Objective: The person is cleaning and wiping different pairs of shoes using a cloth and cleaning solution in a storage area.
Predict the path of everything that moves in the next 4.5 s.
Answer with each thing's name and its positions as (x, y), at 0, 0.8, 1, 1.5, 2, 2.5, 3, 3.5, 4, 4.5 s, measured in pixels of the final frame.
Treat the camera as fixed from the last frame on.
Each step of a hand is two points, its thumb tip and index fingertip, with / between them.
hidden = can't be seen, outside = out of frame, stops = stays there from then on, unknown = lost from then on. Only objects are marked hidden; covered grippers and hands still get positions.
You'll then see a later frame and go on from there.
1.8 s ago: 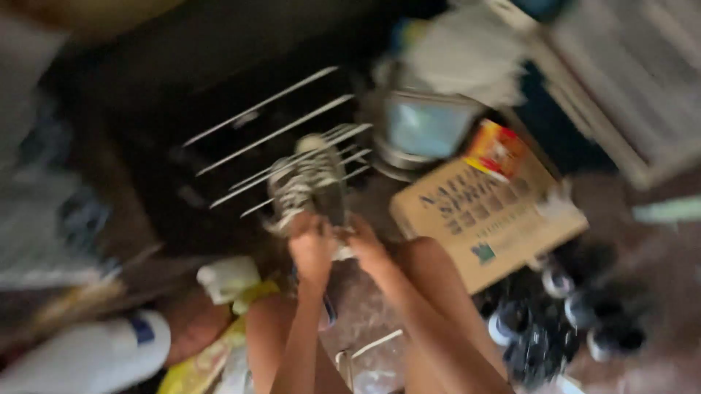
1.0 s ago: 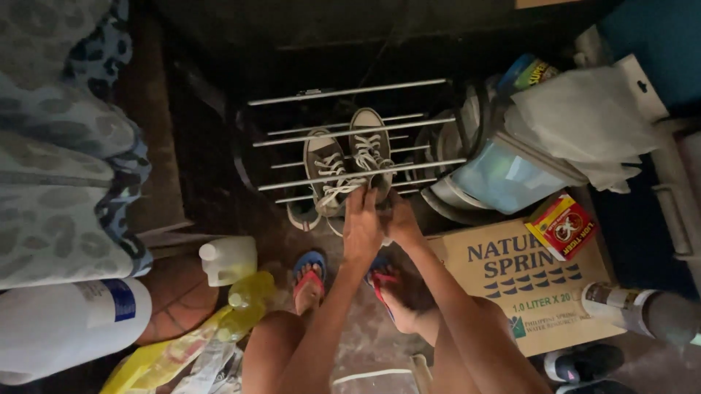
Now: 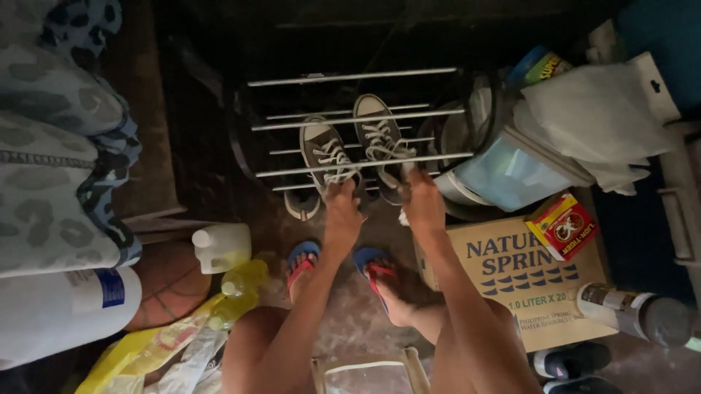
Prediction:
gray canvas sneaker with white laces: (382, 142) (387, 149) (387, 149) (387, 149) (387, 149) (387, 149) (385, 141) (398, 169) (399, 171) (414, 237)
crumpled white cloth: (404, 218) (414, 224) (411, 217) (418, 219) (387, 217) (351, 214) (367, 232) hidden hidden hidden
left hand: (354, 193)/(355, 191) (311, 268)/(316, 259) (298, 313)/(290, 283) (284, 313)/(307, 289) (374, 201)/(382, 202) (345, 177)/(349, 193) (371, 212)/(359, 182) (380, 219)/(367, 190) (379, 210)/(366, 192) (364, 210)/(358, 206)
right hand: (399, 186)/(407, 177) (404, 194)/(406, 171) (406, 193)/(404, 170) (413, 192)/(413, 171) (371, 230)/(372, 200) (357, 211)/(344, 192) (385, 207)/(386, 184) (418, 208)/(423, 201) (413, 211)/(434, 196) (450, 242)/(453, 247)

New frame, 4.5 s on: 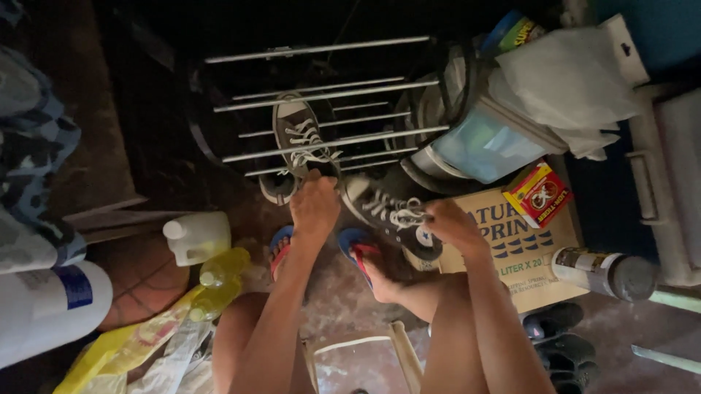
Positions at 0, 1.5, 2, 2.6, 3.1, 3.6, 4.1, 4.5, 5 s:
gray canvas sneaker with white laces: (302, 140) (306, 143) (308, 141) (301, 139) (314, 168) (342, 215) (363, 212) (367, 216) (368, 247)
gray canvas sneaker with white laces: (391, 217) (386, 131) stops
left hand: (339, 192)/(332, 189) (344, 196)/(339, 194) (347, 195)/(343, 189) (303, 193)/(301, 174) (293, 184)/(295, 175) (294, 189)/(298, 191) (297, 191)/(300, 189) (295, 199)/(301, 190) (293, 206)/(304, 191)
right hand: (427, 219)/(430, 224) (388, 159)/(390, 166) (382, 166)/(392, 163) (314, 204)/(324, 172) (344, 210)/(349, 208) (357, 250)/(363, 255) (383, 246)/(389, 251) (387, 258)/(390, 257) (375, 267)/(381, 262)

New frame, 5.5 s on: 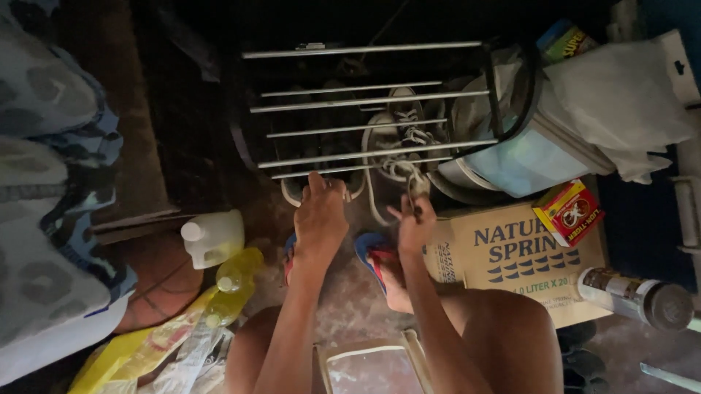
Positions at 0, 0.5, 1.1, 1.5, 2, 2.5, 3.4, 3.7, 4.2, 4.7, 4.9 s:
gray canvas sneaker with white laces: (392, 170) (382, 132) (384, 129) (381, 125) (383, 127) (375, 128) stops
left hand: (331, 207)/(337, 200) (338, 210)/(346, 200) (347, 221)/(355, 210) (357, 229)/(363, 216) (362, 225)/(367, 217) (350, 207)/(349, 173) (345, 189)/(350, 173) (326, 202)/(324, 183) (309, 195)/(295, 194) stops
right hand: (405, 200)/(407, 205) (384, 178)/(385, 179) (402, 166)/(402, 158) (396, 164)/(394, 152) (385, 170)/(393, 154) (387, 180)/(401, 163) (388, 175)/(396, 158) (387, 170)/(393, 158) (386, 178)/(385, 171) (382, 181)/(385, 178) (377, 183)/(385, 170)

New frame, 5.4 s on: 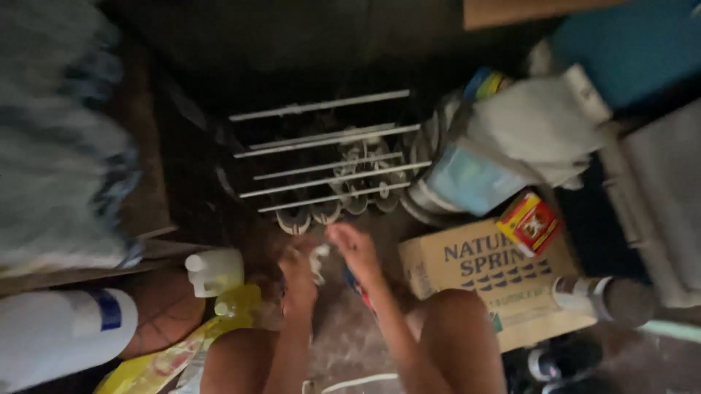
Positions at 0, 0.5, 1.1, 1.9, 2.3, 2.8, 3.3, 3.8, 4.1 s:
crumpled white cloth: (319, 260) (350, 295) (321, 313) outside outside outside outside outside outside
left hand: (305, 234)/(306, 239) (314, 295)/(325, 280) (345, 333)/(312, 304) outside outside outside outside outside outside
right hand: (332, 233)/(329, 228) (354, 300)/(343, 281) (334, 306)/(319, 300) outside outside outside outside outside outside

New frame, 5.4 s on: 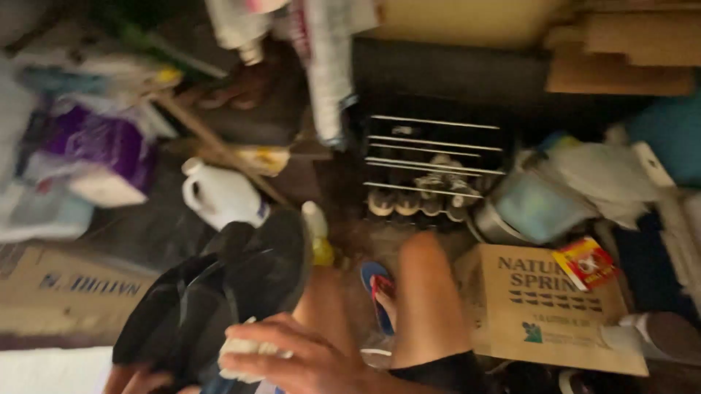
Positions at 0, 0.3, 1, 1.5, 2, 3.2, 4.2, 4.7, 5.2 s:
crumpled white cloth: (250, 357) (411, 252) (451, 228) (448, 229) (436, 230) (431, 242) (425, 238) (458, 231) (391, 255)
black leather dress shoe: hidden (324, 219) (434, 127) (431, 133) (431, 133) (431, 133) (430, 130) (409, 167) (398, 264)
black leather dress shoe: hidden (394, 216) (464, 133) (465, 146) stops
right hand: (259, 379)/(226, 362) (404, 262)/(402, 250) (444, 232)/(447, 219) (442, 233)/(445, 224) (431, 234)/(433, 225) (423, 245)/(427, 235) (420, 239)/(420, 230) (449, 232)/(456, 221) (388, 265)/(382, 257)

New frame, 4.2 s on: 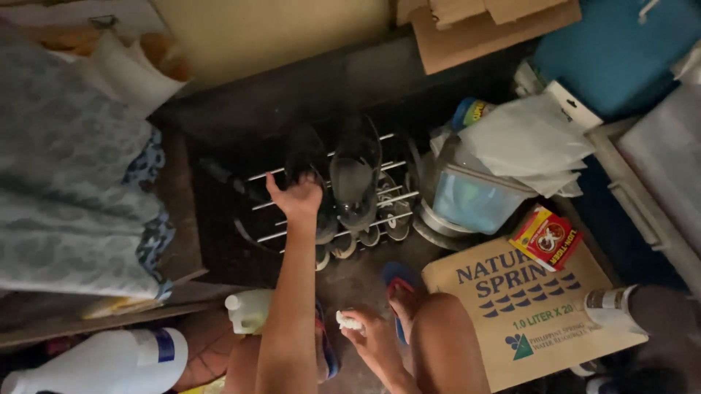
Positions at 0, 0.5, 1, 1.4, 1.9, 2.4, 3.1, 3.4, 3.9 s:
crumpled white cloth: (348, 321) (377, 307) (317, 362) (314, 352) (342, 343) (370, 317) (344, 342) (348, 339) (355, 327)
black leather dress shoe: (309, 175) (289, 253) (330, 366) (324, 365) (332, 379) (346, 356) (343, 359) (335, 364) (336, 362)
left hand: (270, 172)/(290, 159) (244, 292)/(273, 269) (283, 379)/(307, 367) (284, 373)/(316, 356) (311, 369)/(338, 355) (351, 367)/(357, 364) (370, 366)/(370, 362) (350, 367)/(345, 368) (326, 361)/(333, 358)
right hand: (342, 327)/(340, 312) (366, 315)/(371, 293) (318, 376)/(307, 370) (322, 365)/(301, 354) (343, 352)/(329, 339) (372, 313)/(368, 300) (345, 339)/(338, 332) (352, 348)/(341, 327) (354, 327)/(350, 314)

